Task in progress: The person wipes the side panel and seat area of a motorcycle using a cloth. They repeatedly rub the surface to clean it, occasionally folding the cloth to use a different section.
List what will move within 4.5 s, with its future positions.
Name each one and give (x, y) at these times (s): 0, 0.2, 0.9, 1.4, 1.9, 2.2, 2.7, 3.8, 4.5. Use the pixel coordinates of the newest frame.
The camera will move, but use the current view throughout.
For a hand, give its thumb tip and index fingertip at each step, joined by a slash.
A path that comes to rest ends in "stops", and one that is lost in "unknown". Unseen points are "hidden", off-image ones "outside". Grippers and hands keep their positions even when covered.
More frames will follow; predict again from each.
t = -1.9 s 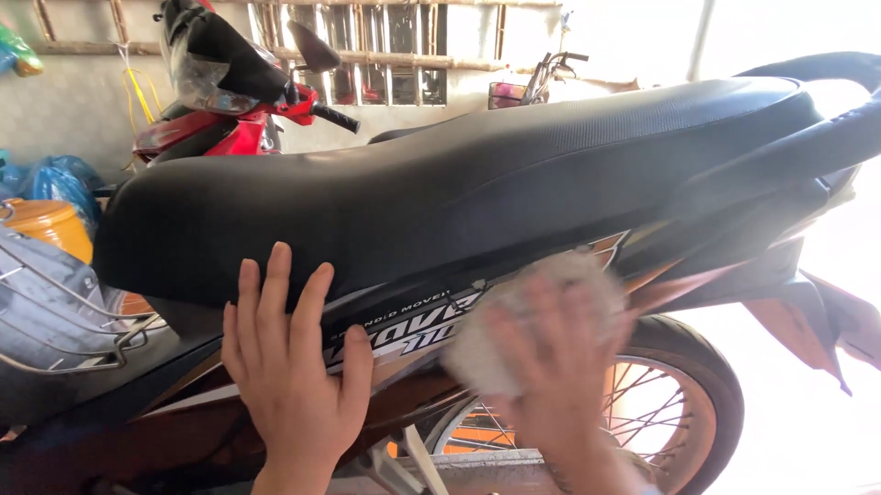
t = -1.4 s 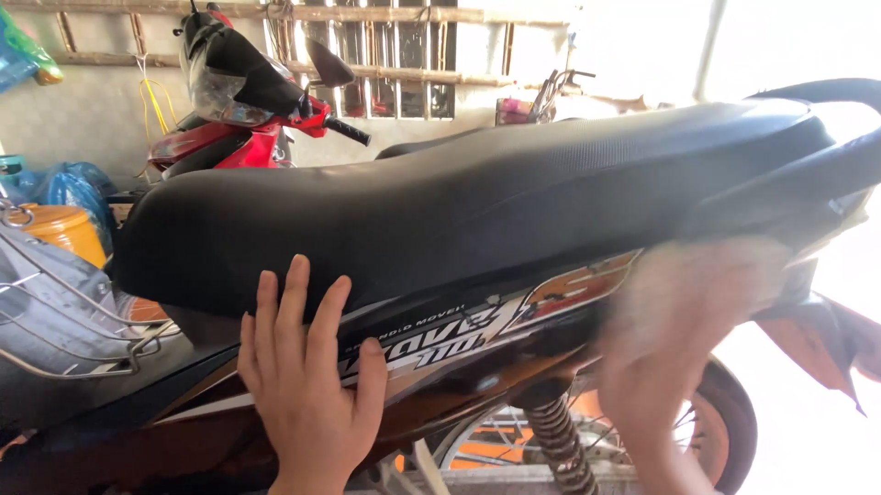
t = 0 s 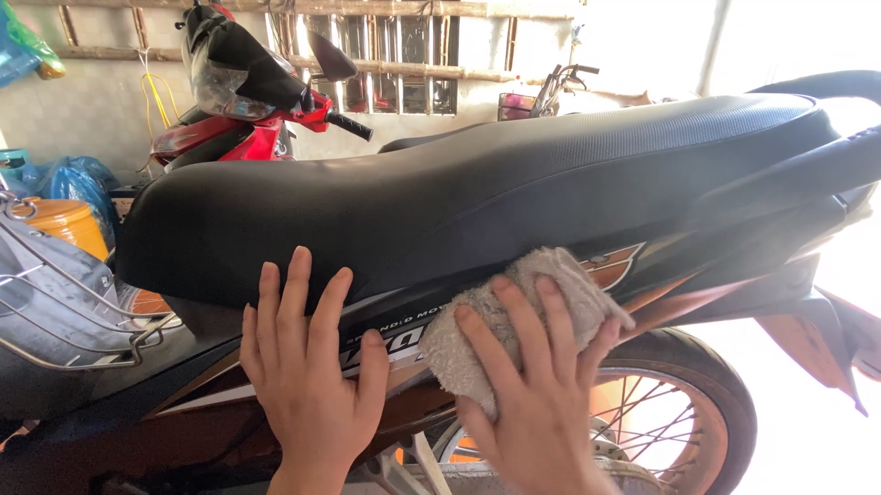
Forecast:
grey cleaning cloth: (523, 327) (703, 277) (718, 285) (662, 286) (543, 312) (659, 285) (563, 311) (507, 319) (559, 329)
left hand: (368, 331)/(347, 275) (371, 329)/(350, 276) (369, 330)/(349, 276) (368, 330)/(347, 275) (366, 330)/(343, 277) (367, 332)/(345, 278) (403, 338)/(386, 291) (548, 384)/(537, 310) (564, 355)/(614, 316)
right hand: (496, 350)/(479, 304) (632, 308)/(626, 257) (674, 302)/(688, 280) (597, 325)/(609, 266) (490, 371)/(499, 283) (590, 321)/(617, 257) (510, 370)/(523, 281) (540, 340)/(586, 273) (689, 201)/(704, 210)

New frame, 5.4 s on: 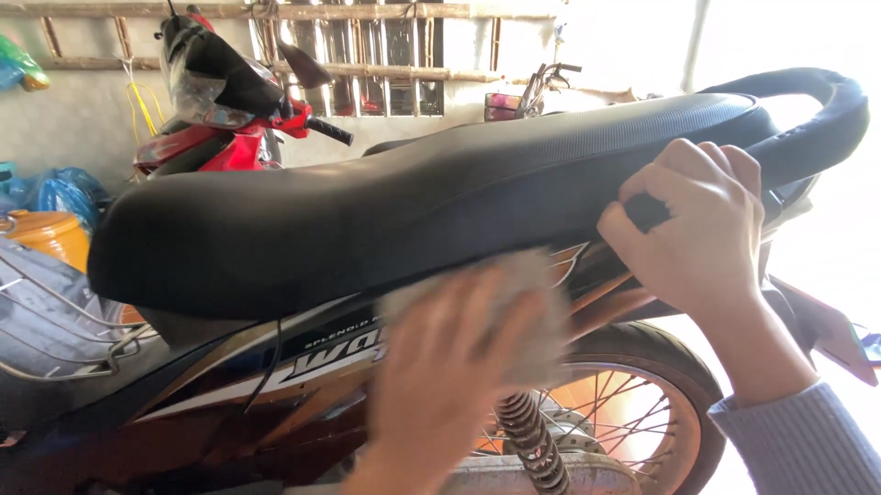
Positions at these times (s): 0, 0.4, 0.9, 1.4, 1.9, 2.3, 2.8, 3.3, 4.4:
grey cleaning cloth: (478, 323) (515, 307) (471, 326) (439, 335) (444, 344) (453, 347) (404, 388) (323, 434) (549, 288)
left hand: (501, 345)/(540, 297) (534, 324)/(572, 278) (503, 355)/(536, 298) (470, 366)/(505, 300) (483, 373)/(507, 311) (483, 361)/(528, 317) (444, 409)/(476, 360) (374, 462)/(390, 414) (575, 312)/(595, 255)

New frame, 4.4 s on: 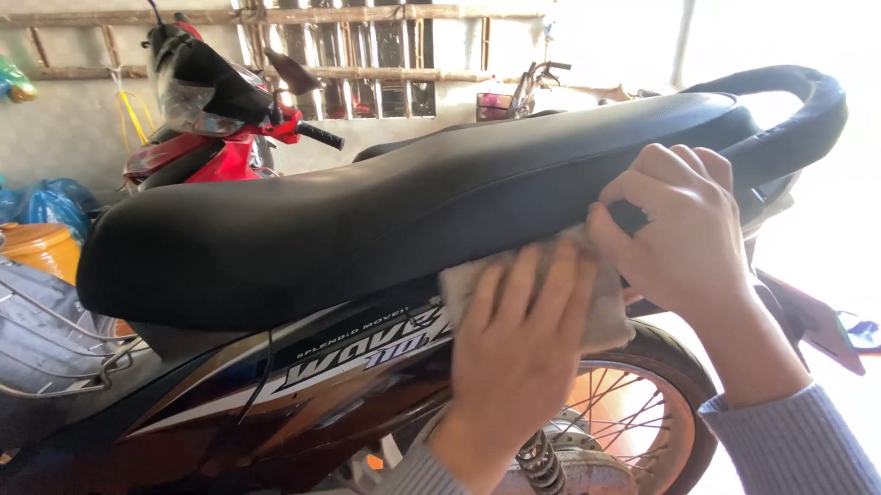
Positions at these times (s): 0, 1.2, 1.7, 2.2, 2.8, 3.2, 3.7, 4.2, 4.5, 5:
grey cleaning cloth: (537, 296) (391, 349) (414, 342) (496, 311) (538, 297) (546, 294) (538, 299) (509, 311) (411, 343) (422, 344)
left hand: (563, 319)/(581, 262) (443, 374)/(453, 308) (475, 373)/(477, 299) (519, 337)/(540, 270) (550, 314)/(575, 261) (568, 304)/(590, 256) (563, 323)/(594, 272) (521, 339)/(553, 278) (453, 361)/(463, 301) (476, 367)/(470, 299)
right hand: (606, 206)/(607, 216) (603, 203)/(599, 214) (610, 207)/(607, 218) (617, 202)/(607, 222) stops

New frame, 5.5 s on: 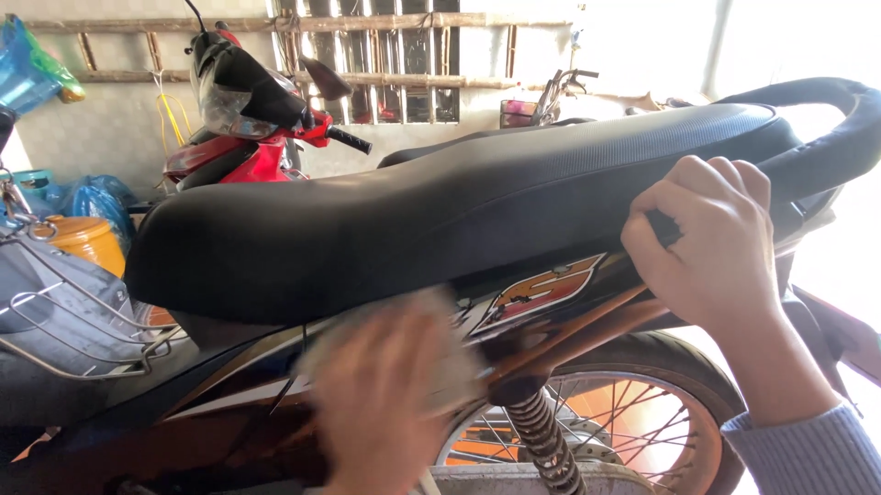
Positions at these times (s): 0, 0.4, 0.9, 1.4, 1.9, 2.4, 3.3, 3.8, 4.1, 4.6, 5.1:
grey cleaning cloth: (392, 360) (320, 383) (319, 381) (356, 394) (433, 346) (498, 327) (471, 329) (317, 379) (366, 373) (320, 411) (301, 425)
left hand: (444, 394)/(440, 323) (367, 413)/(367, 350) (364, 404)/(368, 348) (403, 406)/(420, 366) (481, 368)/(495, 306) (543, 350)/(565, 290) (517, 354)/(533, 291) (361, 400)/(360, 344) (409, 438)/(411, 348) (355, 423)/(369, 385) (350, 436)/(347, 409)
right hand: (643, 211)/(633, 228) (639, 210)/(632, 224) (641, 212)/(636, 227) (643, 211)/(634, 227) (642, 212)/(634, 227) (641, 208)/(632, 229) (664, 205)/(634, 232) (633, 237)/(629, 222) (523, 354)/(532, 298) (486, 399)/(506, 291) (484, 394)/(512, 292)

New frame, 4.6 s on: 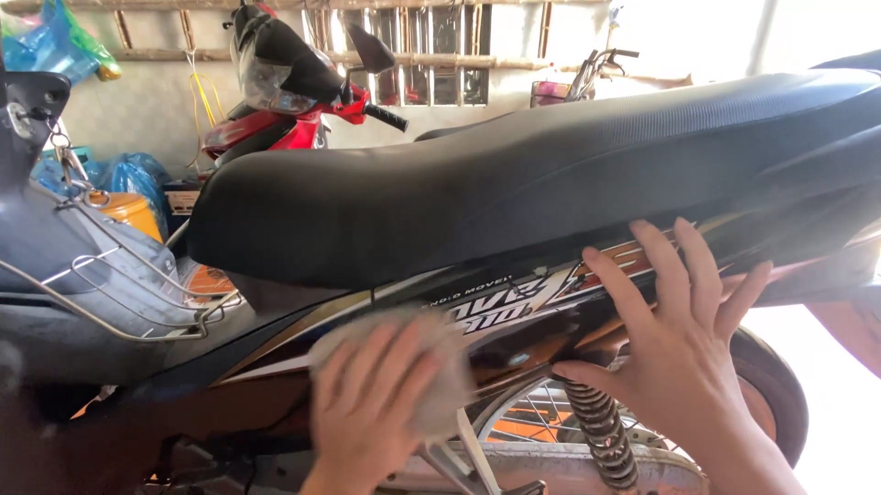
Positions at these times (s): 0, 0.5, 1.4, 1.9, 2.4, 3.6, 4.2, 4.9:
grey cleaning cloth: (394, 374) (371, 387) (425, 340) (428, 334) (394, 358) (472, 371) (440, 400) (436, 340)
left hand: (429, 387)/(441, 352) (419, 401)/(415, 375) (460, 364)/(478, 313) (460, 368)/(469, 311) (445, 393)/(430, 334) (498, 388)/(527, 348) (471, 415)/(505, 379) (482, 383)/(480, 318)
right hand: (557, 372)/(589, 260) (556, 366)/(595, 262) (562, 363)/(598, 262) (568, 367)/(617, 254) stops

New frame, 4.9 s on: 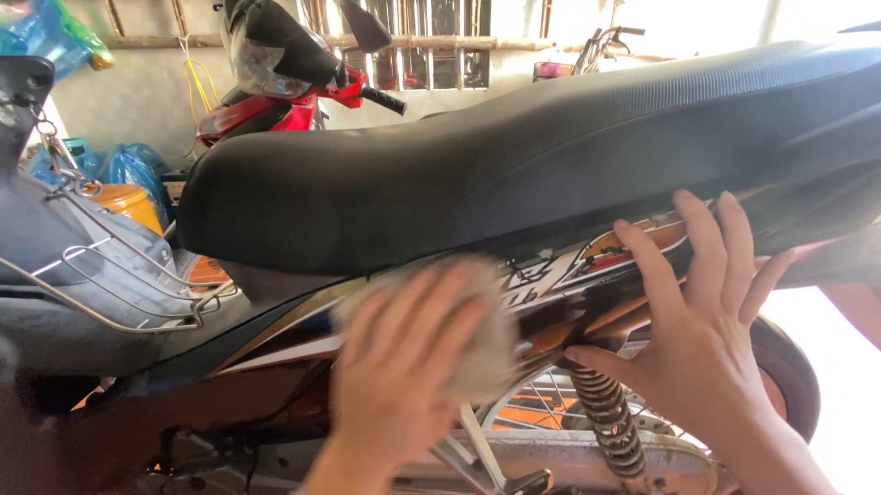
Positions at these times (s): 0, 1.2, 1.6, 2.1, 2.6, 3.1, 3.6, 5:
grey cleaning cloth: (427, 331) (440, 314) (474, 310) (555, 290) (559, 292) (504, 312) (521, 306) (415, 340)
left hand: (476, 376)/(474, 307) (486, 362)/(487, 288) (538, 356)/(519, 277) (590, 314)/(621, 260) (577, 314)/(619, 263) (521, 330)/(565, 282) (554, 325)/(597, 276) (444, 381)/(460, 316)
right hand: (570, 356)/(621, 232) (570, 358)/(623, 232) (575, 356)/(624, 233) (588, 352)/(671, 223) (586, 351)/(667, 223) (592, 352)/(656, 228) (593, 340)/(679, 221) (572, 345)/(616, 241)

